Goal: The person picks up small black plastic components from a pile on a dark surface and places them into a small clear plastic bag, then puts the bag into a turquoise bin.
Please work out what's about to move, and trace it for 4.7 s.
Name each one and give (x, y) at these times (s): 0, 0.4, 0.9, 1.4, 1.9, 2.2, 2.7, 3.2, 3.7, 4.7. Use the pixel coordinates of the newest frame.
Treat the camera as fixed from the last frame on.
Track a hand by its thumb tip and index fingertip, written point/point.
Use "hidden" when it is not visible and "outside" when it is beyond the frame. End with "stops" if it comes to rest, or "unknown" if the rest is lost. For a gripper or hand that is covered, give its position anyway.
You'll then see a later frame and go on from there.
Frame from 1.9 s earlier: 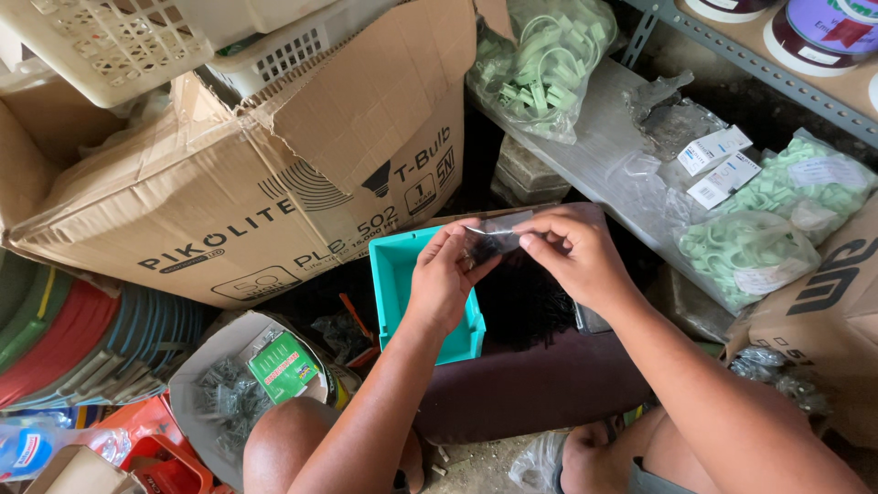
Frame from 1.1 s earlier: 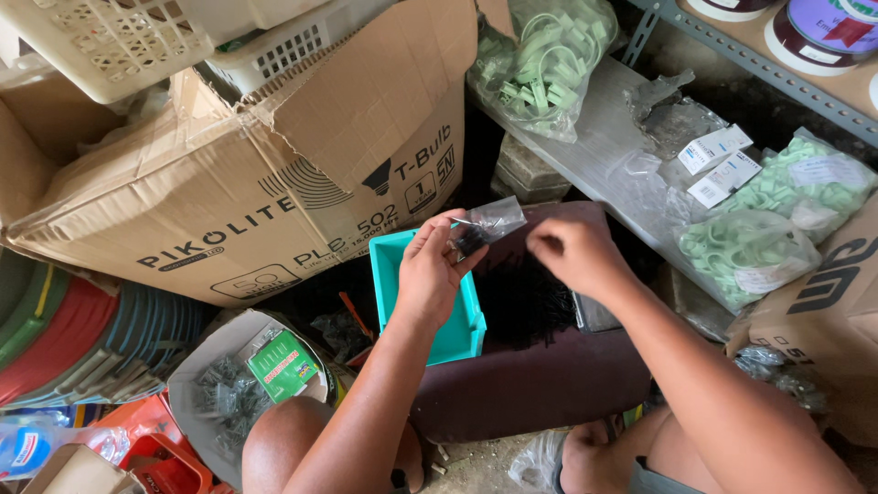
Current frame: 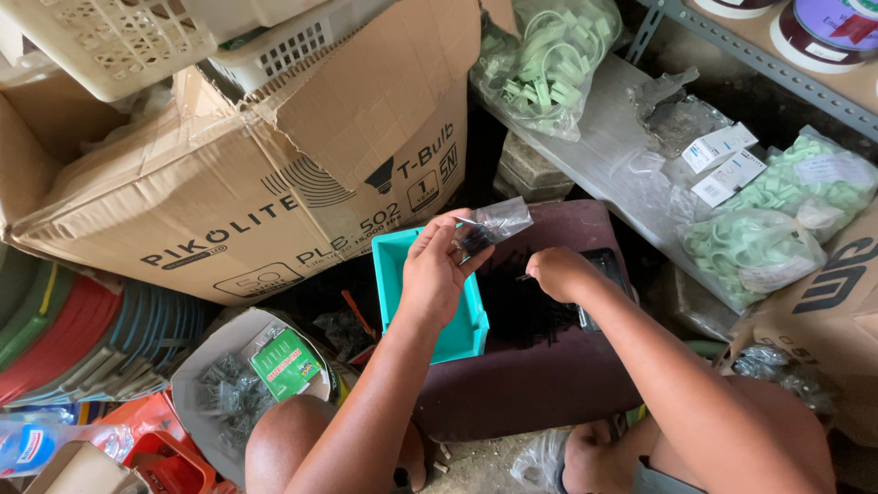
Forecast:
small black screw: (524, 277) (525, 265) (527, 246) (530, 224) (540, 210) hidden hidden hidden hidden hidden
right hand: (532, 266)/(529, 269) (527, 263)/(526, 272) (523, 289)/(517, 293) (532, 239)/(531, 221) (546, 207)/(552, 195) (532, 216)/(522, 204) (531, 220)/(521, 205) (502, 252)/(490, 225) (539, 224)/(535, 216) (507, 314)/(505, 309)

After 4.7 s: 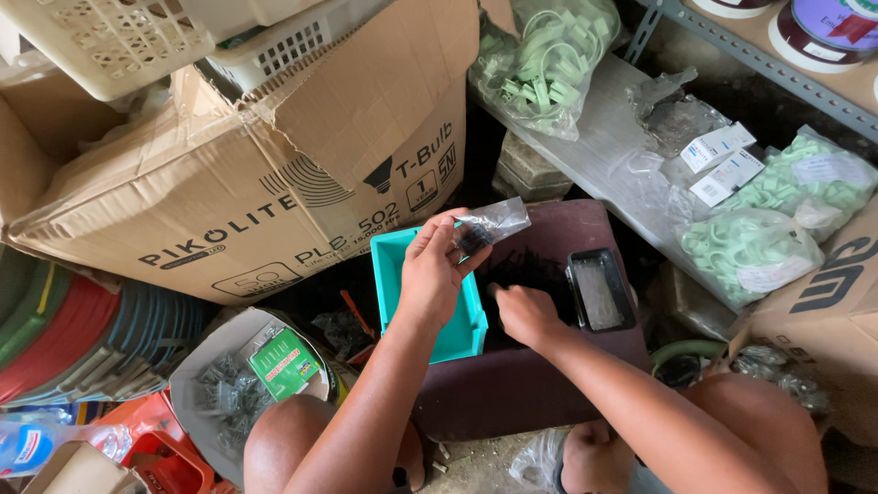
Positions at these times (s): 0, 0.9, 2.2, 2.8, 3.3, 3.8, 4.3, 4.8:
left hand: (448, 223)/(463, 213) (446, 222)/(461, 211) (462, 226)/(477, 216) (469, 229)/(487, 222) (465, 226)/(481, 214) (452, 224)/(467, 213) (446, 222)/(461, 212) (443, 222)/(458, 214)
right hand: (506, 314)/(504, 309) (521, 227)/(527, 219) (539, 225)/(526, 209) (511, 239)/(501, 224) (514, 250)/(511, 223) (542, 214)/(542, 212) (509, 290)/(505, 290) (515, 287)/(502, 282)

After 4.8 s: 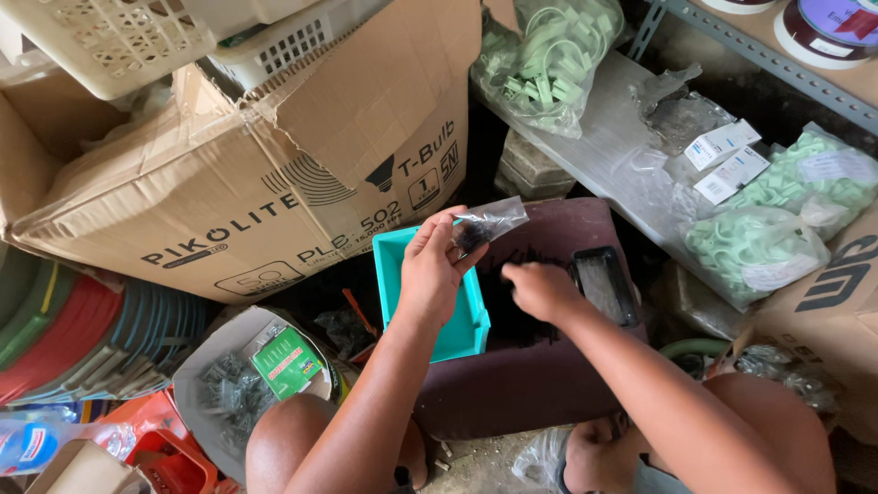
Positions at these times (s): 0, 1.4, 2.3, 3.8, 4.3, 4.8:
left hand: (446, 221)/(461, 212) (458, 224)/(473, 213) (465, 225)/(480, 216) (450, 222)/(464, 212) (459, 224)/(472, 214) (466, 228)/(481, 220)
right hand: (518, 286)/(505, 281) (559, 203)/(552, 187) (511, 246)/(501, 232) (512, 256)/(508, 251) (555, 210)/(560, 195) (526, 227)/(517, 211)

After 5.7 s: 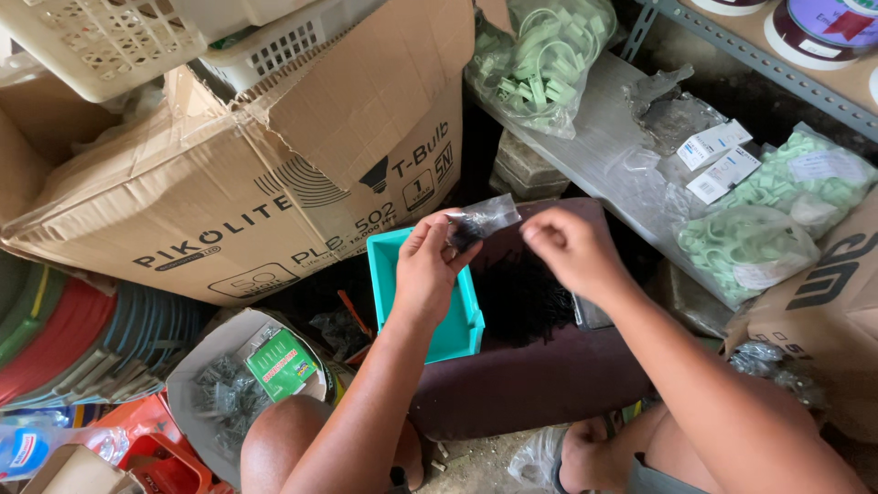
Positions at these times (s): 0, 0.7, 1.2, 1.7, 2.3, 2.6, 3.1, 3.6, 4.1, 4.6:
small clear plastic bag of black parts: (481, 221) (488, 225) (486, 223) (486, 223) (486, 223) (486, 223) (491, 224) (495, 230) (494, 234) (490, 238)
left hand: (444, 222)/(457, 213) (449, 224)/(462, 217) (446, 222)/(459, 216) (447, 222)/(460, 216) (447, 222)/(460, 215) (446, 223)/(459, 215) (450, 225)/(463, 218) (460, 227)/(474, 220) stops
right hand: (526, 233)/(524, 227) (509, 348)/(514, 359) (507, 313)/(507, 316) (513, 299)/(513, 301) (523, 277)/(520, 260) (528, 229)/(527, 222) (547, 202)/(547, 187) (518, 229)/(513, 212) (516, 237)/(505, 220) (503, 246)/(499, 223)

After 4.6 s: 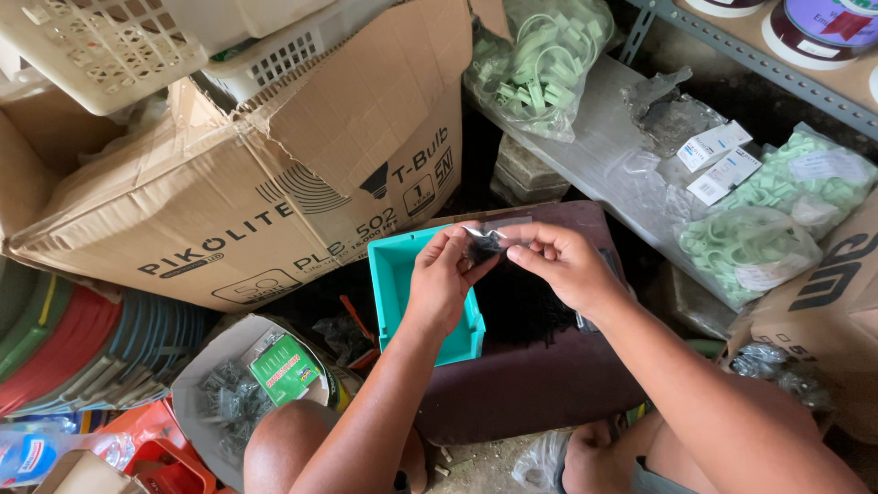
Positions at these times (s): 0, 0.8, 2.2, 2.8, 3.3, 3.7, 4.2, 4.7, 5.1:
small clear plastic bag of black parts: (488, 243) (493, 244) (484, 229) (490, 230) (494, 233) (494, 233) (489, 241) (500, 234) (507, 241)
left hand: (460, 235)/(474, 228) (466, 232)/(478, 227) (444, 228)/(457, 220) (450, 229)/(462, 222) (455, 231)/(466, 222) (458, 232)/(470, 224) (462, 234)/(475, 227) (464, 235)/(472, 228) (491, 245)/(489, 230)
right hand: (501, 251)/(497, 227) (517, 244)/(511, 229) (531, 277)/(520, 283) (539, 228)/(539, 195) (534, 217)/(541, 203) (541, 220)/(523, 212) (507, 241)/(498, 219) (524, 235)/(533, 211) (505, 243)/(508, 235)

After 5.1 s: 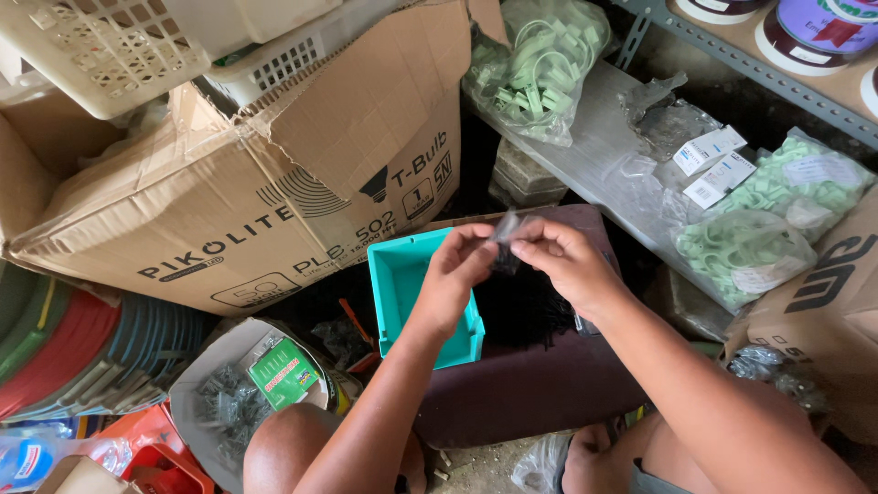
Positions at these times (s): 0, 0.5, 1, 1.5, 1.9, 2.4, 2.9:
small clear plastic bag of black parts: (506, 243) (511, 253) (503, 277) (490, 269) (487, 282) (439, 276) (439, 277)
left hand: (491, 247)/(489, 232) (501, 245)/(508, 236) (491, 258)/(495, 252) (463, 264)/(470, 265) (478, 287)/(476, 272) (430, 287)/(433, 283) (427, 295)/(431, 295)
right hand: (505, 245)/(507, 238) (523, 235)/(517, 230) (522, 252)/(504, 246) (499, 274)/(493, 263) (489, 285)/(482, 267) (522, 272)/(517, 262) (554, 267)/(549, 261)

